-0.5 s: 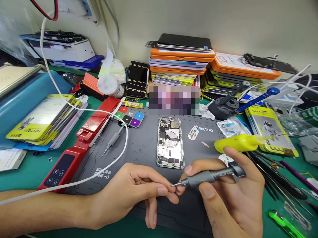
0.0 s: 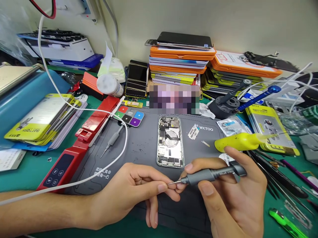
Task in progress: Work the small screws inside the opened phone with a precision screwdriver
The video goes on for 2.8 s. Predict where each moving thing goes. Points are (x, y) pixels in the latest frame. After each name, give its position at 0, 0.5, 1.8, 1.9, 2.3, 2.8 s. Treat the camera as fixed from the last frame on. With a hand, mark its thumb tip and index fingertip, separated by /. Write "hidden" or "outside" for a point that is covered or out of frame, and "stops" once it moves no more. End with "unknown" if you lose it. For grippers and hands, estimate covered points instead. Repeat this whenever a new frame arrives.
gray precision screwdriver: (207, 175) (203, 172) (198, 162) (197, 160) (194, 160) (187, 169)
left hand: (172, 182)/(180, 191) (170, 186)/(178, 193) (173, 205)/(182, 191) (175, 207)/(184, 187) (175, 204)/(185, 187) (172, 196)/(181, 201)
right hand: (207, 178)/(230, 150) (206, 170)/(217, 143) (203, 156)/(202, 133) (202, 155)/(204, 132) (199, 156)/(198, 132) (190, 159)/(189, 133)

